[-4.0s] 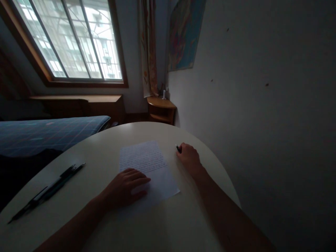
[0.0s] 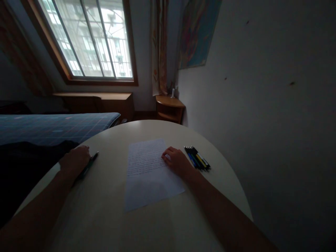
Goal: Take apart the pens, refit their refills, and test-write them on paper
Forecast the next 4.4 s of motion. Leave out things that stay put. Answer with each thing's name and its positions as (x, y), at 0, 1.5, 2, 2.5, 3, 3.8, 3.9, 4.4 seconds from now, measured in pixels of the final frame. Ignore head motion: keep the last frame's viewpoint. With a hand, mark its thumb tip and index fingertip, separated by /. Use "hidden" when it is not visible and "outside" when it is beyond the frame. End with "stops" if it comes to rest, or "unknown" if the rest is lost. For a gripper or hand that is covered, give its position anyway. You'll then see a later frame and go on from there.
left hand: (91, 148)/(89, 153) (148, 158)/(150, 157) (144, 157)/(143, 155) (143, 158)/(143, 155) (144, 155)/(144, 154) (144, 155)/(146, 153) (145, 155)/(146, 153) (145, 158)/(146, 157)
right hand: (163, 157)/(163, 157) (159, 159)/(156, 156) (160, 157)/(158, 154) (160, 157)/(160, 155) (160, 154)/(158, 151) (159, 154)/(157, 153) stops

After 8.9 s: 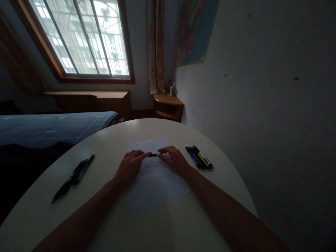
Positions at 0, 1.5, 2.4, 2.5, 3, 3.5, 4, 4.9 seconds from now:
white pen with black grip: (148, 155) (147, 155) (146, 152) (146, 152) (147, 155) (144, 158) (138, 158) (134, 157)
small pen tip cone: (159, 155) (159, 153) (165, 151) (164, 152) hidden hidden hidden hidden
left hand: (142, 159)/(151, 153) (141, 158)/(151, 152) (139, 157)/(148, 151) (139, 157)/(148, 151) (142, 159)/(151, 153) (149, 161)/(152, 156) (144, 159)/(153, 154) (141, 158)/(149, 152)
right hand: (159, 156)/(158, 153) (162, 155)/(158, 153) (166, 154)/(162, 151) (165, 154)/(162, 151) (158, 157)/(157, 155) (155, 160)/(154, 159) (157, 155)/(156, 155) (161, 152)/(160, 152)

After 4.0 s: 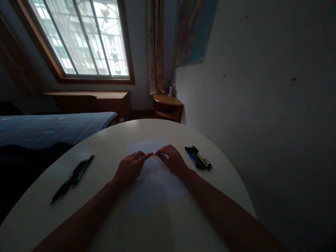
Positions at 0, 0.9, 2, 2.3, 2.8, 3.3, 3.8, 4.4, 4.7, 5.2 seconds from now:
white pen with black grip: (138, 158) (134, 158) (133, 157) (133, 158) (134, 158) (136, 158) (133, 158) (129, 157) stops
left hand: (143, 160)/(152, 154) (140, 158)/(149, 152) (139, 158)/(148, 152) (140, 158)/(148, 153) (141, 159)/(149, 154) (142, 160)/(152, 155) (140, 158)/(149, 153) (137, 156)/(145, 150) (136, 155)/(143, 149) (135, 154)/(141, 147)
right hand: (157, 155)/(156, 155) (161, 152)/(159, 152) (162, 158)/(162, 158) (161, 159)/(163, 159) (160, 157)/(159, 153) (157, 158)/(157, 156) (159, 154)/(159, 153) (162, 151)/(162, 151) (163, 151)/(163, 151) (160, 155)/(162, 155)

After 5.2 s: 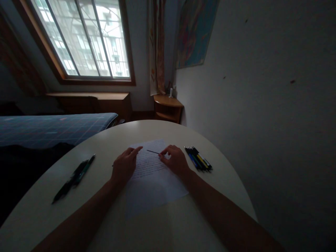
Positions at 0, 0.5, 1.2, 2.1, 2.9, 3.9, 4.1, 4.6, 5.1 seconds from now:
white pen with black grip: (128, 157) (128, 158) (132, 156) (135, 153) (140, 156) stops
left hand: (135, 154)/(142, 147) (137, 154)/(143, 148) (140, 154)/(142, 151) (144, 161)/(150, 163) (144, 159)/(148, 158) (143, 165)/(149, 165) (142, 167)/(149, 167) (140, 162)/(146, 159) (137, 159)/(140, 155)
right hand: (161, 155)/(162, 155) (159, 160)/(162, 160) (159, 161)/(162, 161) (153, 168)/(154, 164) (155, 165)/(156, 163) (155, 168)/(156, 151) (155, 168)/(158, 151) (155, 164)/(161, 150) (159, 162)/(161, 148)

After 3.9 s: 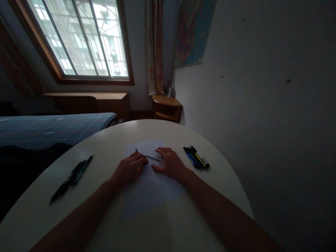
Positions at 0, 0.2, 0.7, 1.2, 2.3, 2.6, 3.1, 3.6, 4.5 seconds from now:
left hand: (142, 164)/(148, 164) (141, 166)/(148, 166) (138, 161)/(145, 158) (136, 159)/(139, 154) (138, 159)/(140, 153) (138, 159)/(140, 154) (138, 160)/(146, 155) (139, 161)/(146, 160) (143, 159)/(148, 156)
right hand: (153, 167)/(155, 150) (153, 167)/(157, 150) (154, 163)/(159, 149) (157, 162)/(159, 147) (166, 155)/(164, 147) (166, 155)/(163, 148) (166, 154)/(163, 147) (155, 163)/(155, 160) (156, 158)/(154, 157)

